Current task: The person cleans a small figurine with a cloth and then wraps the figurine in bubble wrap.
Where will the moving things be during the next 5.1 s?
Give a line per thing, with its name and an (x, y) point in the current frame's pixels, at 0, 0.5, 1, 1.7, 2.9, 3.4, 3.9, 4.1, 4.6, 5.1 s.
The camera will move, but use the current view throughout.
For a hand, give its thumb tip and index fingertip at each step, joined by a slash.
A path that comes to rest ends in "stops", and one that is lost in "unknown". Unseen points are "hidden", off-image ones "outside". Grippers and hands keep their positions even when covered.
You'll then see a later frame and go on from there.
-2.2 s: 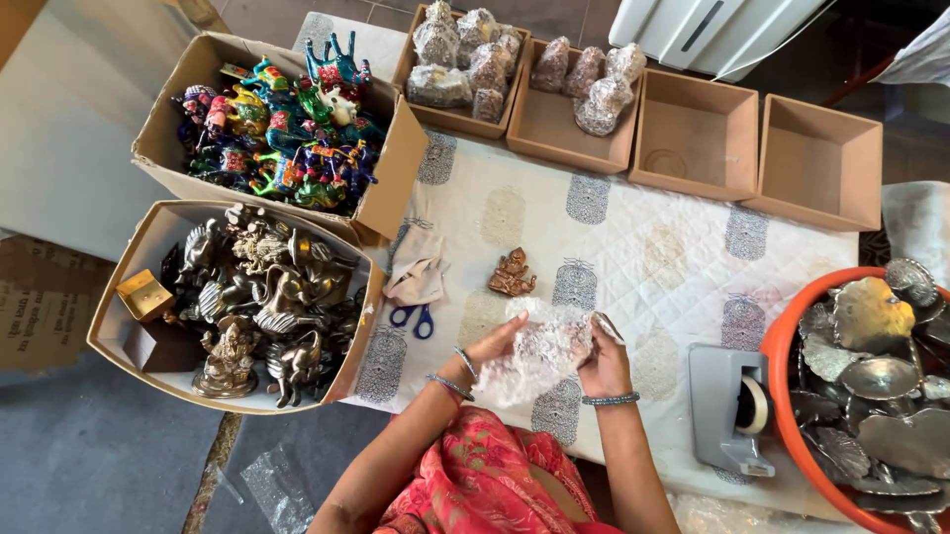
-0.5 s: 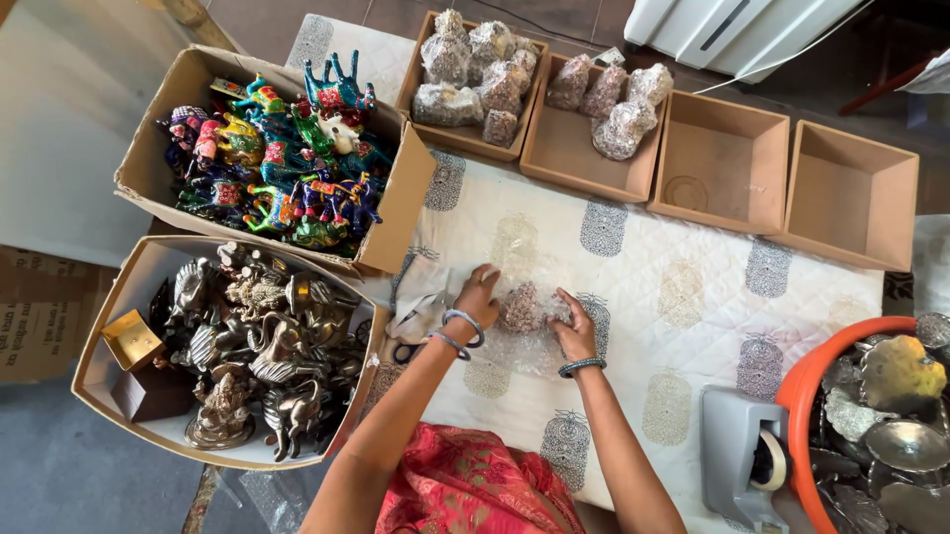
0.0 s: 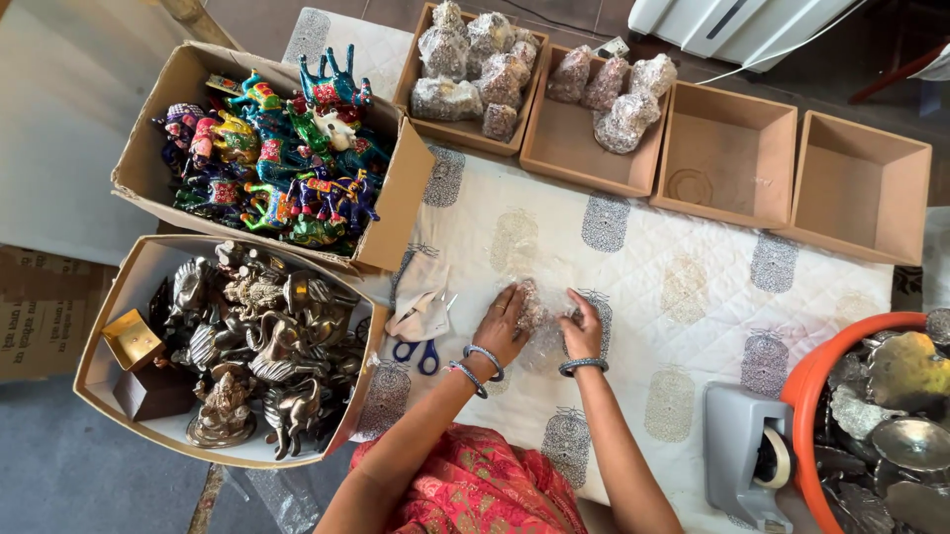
small copper figurine: (528, 306) (519, 307) (521, 309) (521, 302) (515, 323) (519, 324) (535, 343) (544, 352) (520, 331) (528, 328)
bubble wrap sheet: (534, 316) (520, 310) (521, 309) (522, 302) (515, 319) (516, 317) (534, 347) (543, 359) (515, 336) (522, 334)
left hand: (527, 332)/(518, 286) (513, 340)/(513, 283) (499, 329)/(515, 284) (503, 322)/(501, 290) (501, 326)/(499, 331) (499, 328)/(495, 330) (505, 333)/(517, 330) (516, 336)/(531, 338) (499, 329)/(512, 338) (480, 312)/(462, 295)
right hand: (557, 317)/(569, 291) (535, 320)/(535, 287) (521, 336)/(536, 290) (522, 327)/(541, 292) (515, 361)/(529, 327) (542, 322)/(546, 297) (566, 320)/(547, 297) (574, 338)/(543, 304) (521, 341)/(530, 321) (568, 332)/(567, 325)

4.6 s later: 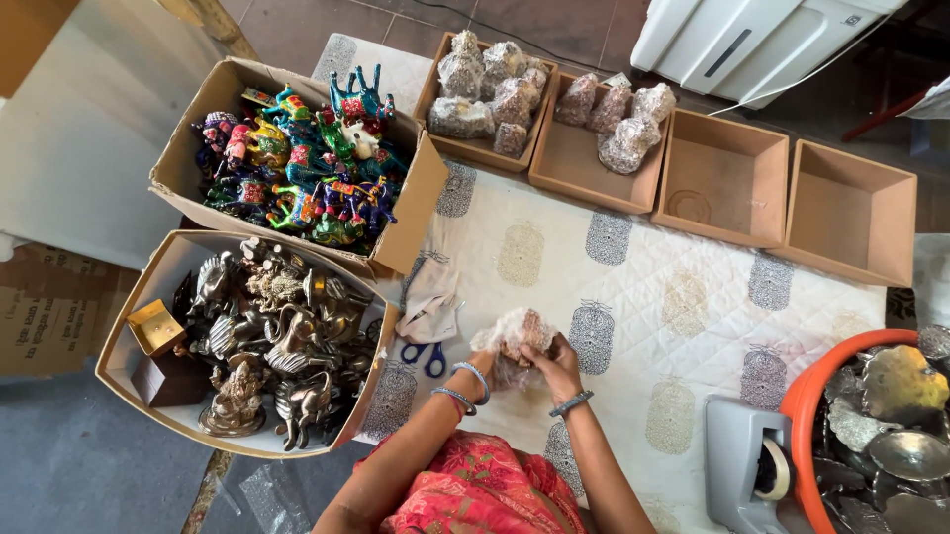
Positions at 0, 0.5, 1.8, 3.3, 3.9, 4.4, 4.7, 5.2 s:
small copper figurine: (522, 340) (531, 338) (534, 331) stops
bubble wrap sheet: (518, 344) (525, 343) (533, 330) (536, 331) (535, 328) (531, 333) stops
left hand: (502, 338)/(514, 348) (484, 320)/(467, 303) (523, 356)/(531, 334) (525, 354)/(532, 344) (528, 382)/(535, 346) (517, 363)/(507, 332) (531, 367)/(532, 363) (514, 372)/(500, 352)
right hand: (524, 346)/(532, 329) (570, 343)/(568, 336) (541, 345)/(537, 331) (545, 343)/(543, 328) (543, 339)/(547, 333) (541, 338)/(556, 321) stops

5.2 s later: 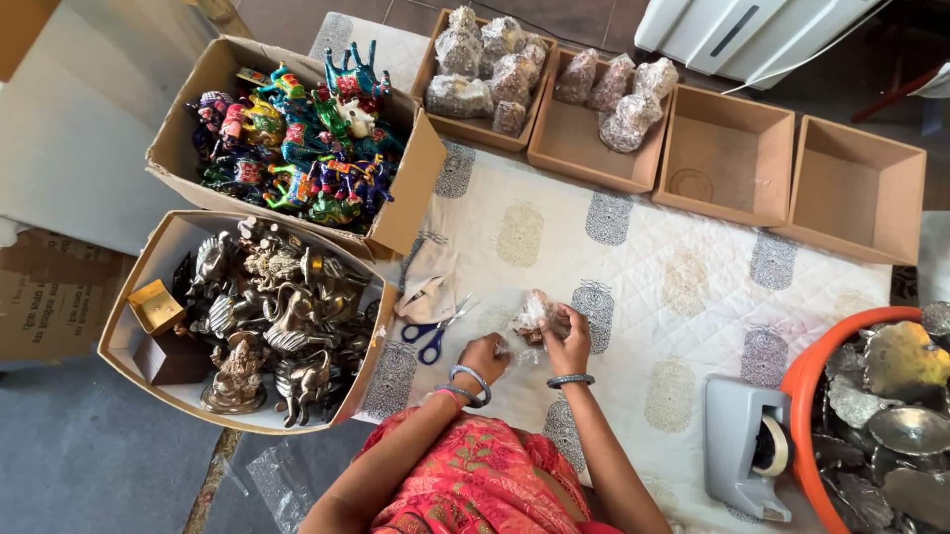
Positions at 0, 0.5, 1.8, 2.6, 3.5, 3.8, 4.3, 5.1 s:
left hand: (514, 358)/(500, 339) (533, 341)/(539, 329) (532, 349)/(532, 326) (536, 347)/(539, 325) (524, 347)/(538, 327) (530, 348)/(539, 331) (534, 344)/(538, 331) (528, 334)/(537, 326)
right hand: (541, 320)/(559, 305) (543, 326)/(555, 307) (544, 338)/(552, 317) (549, 340)/(558, 328) (558, 358)/(557, 336) (552, 345)/(553, 338) (552, 345)/(551, 338) (537, 339)/(552, 325)

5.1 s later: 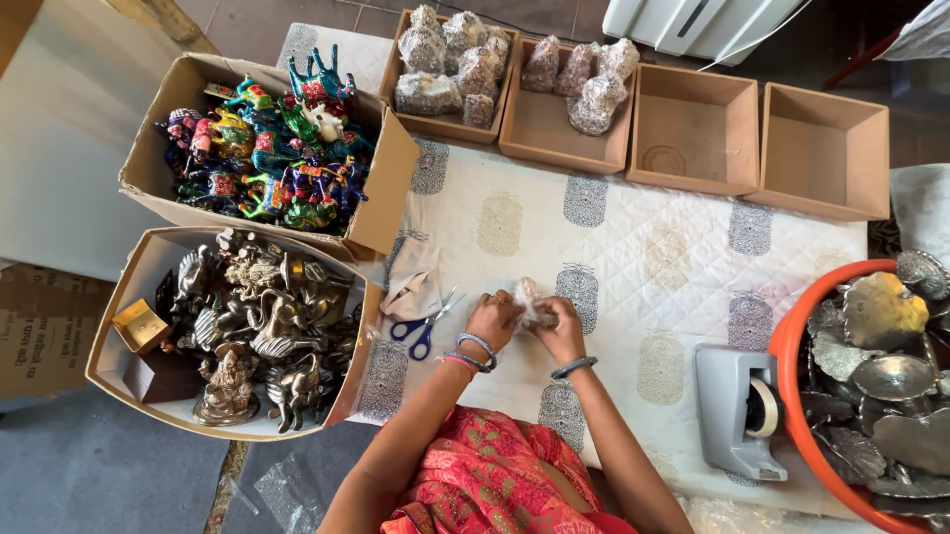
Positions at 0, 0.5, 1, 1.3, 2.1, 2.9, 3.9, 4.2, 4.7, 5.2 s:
left hand: (514, 318)/(522, 310) (521, 326)/(524, 307) (521, 323)/(523, 310) (522, 325)/(522, 310) (518, 327)/(511, 297) (515, 326)/(521, 305) (507, 309)/(506, 316) (514, 312)/(496, 308) (514, 314)/(499, 300) (517, 317)/(517, 299)
right hand: (523, 322)/(536, 306) (531, 318)/(538, 314) (552, 332)/(551, 325) (536, 328)/(538, 324) (528, 319)/(537, 324) (531, 318)/(529, 309) stops

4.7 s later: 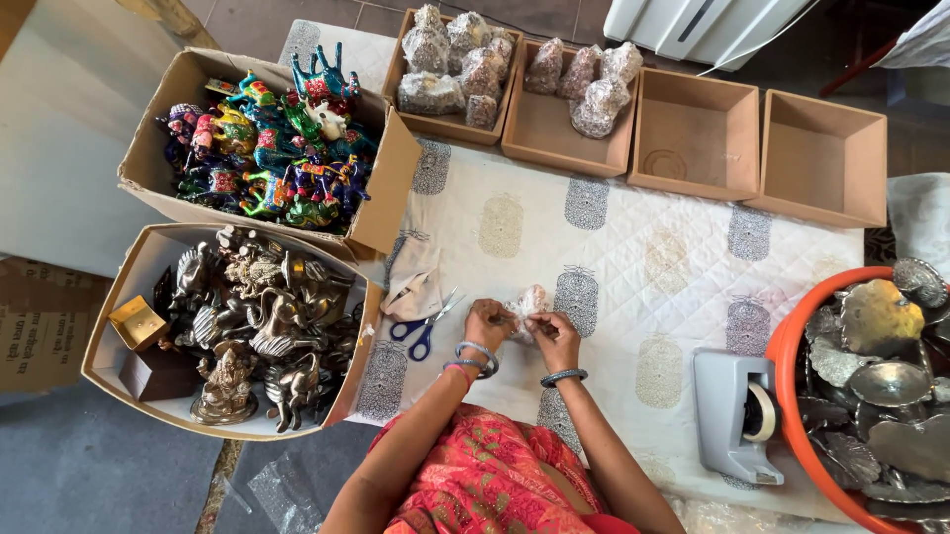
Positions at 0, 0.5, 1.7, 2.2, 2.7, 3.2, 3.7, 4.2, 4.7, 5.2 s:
strip of clear tape: hidden hidden hidden hidden hidden hidden hidden (773, 481) (756, 487) (702, 465)
left hand: (514, 319)/(499, 304) (517, 321)/(517, 304) (524, 330)/(523, 313) (520, 328)/(517, 308) (520, 325)/(512, 299) (522, 328)/(517, 307) (523, 327)/(521, 311) (522, 325)/(521, 308) (524, 326)/(524, 308) (519, 324)/(504, 296)
right hand: (528, 321)/(531, 317) (525, 323)/(530, 317) (534, 323)/(540, 318) (562, 373)/(566, 369) (783, 475)/(797, 471) (759, 464)/(764, 466) (758, 466)/(769, 468) (788, 507)/(784, 506) (760, 492)/(757, 508) (699, 471)/(703, 476)

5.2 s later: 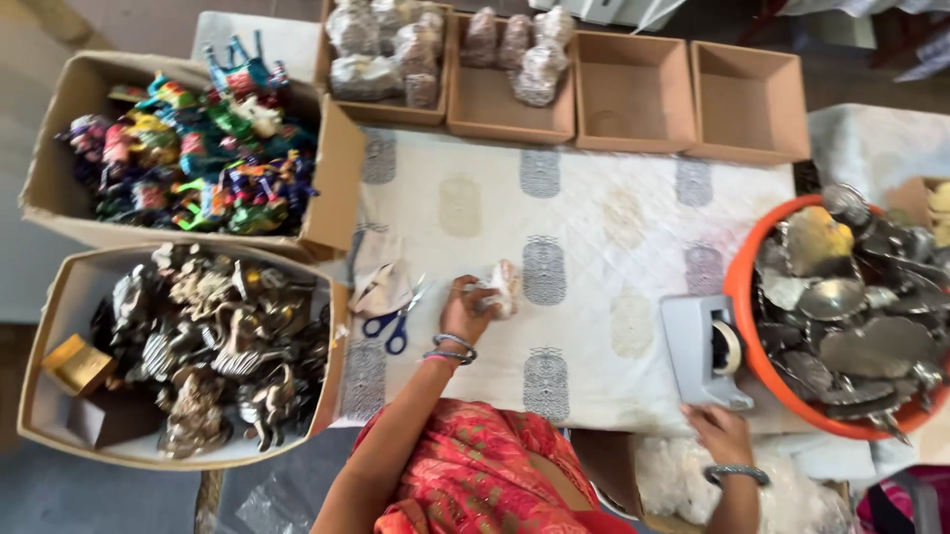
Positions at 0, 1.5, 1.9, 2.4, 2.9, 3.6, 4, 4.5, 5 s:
strip of clear tape: (687, 406) (511, 295) (511, 297) hidden hidden hidden hidden hidden hidden
left hand: (500, 306)/(480, 281) (500, 310)/(498, 292) (503, 308)/(499, 295) (500, 305)/(495, 284) (501, 307)/(469, 273) (498, 309)/(491, 297) stops
right hand: (686, 413)/(690, 416) (510, 292)/(516, 302) (511, 306)/(523, 328) (514, 300)/(531, 292) (513, 307)/(496, 276) (515, 312)/(503, 293) (652, 367)/(655, 358) (738, 395)/(742, 390) (746, 395)/(751, 396)

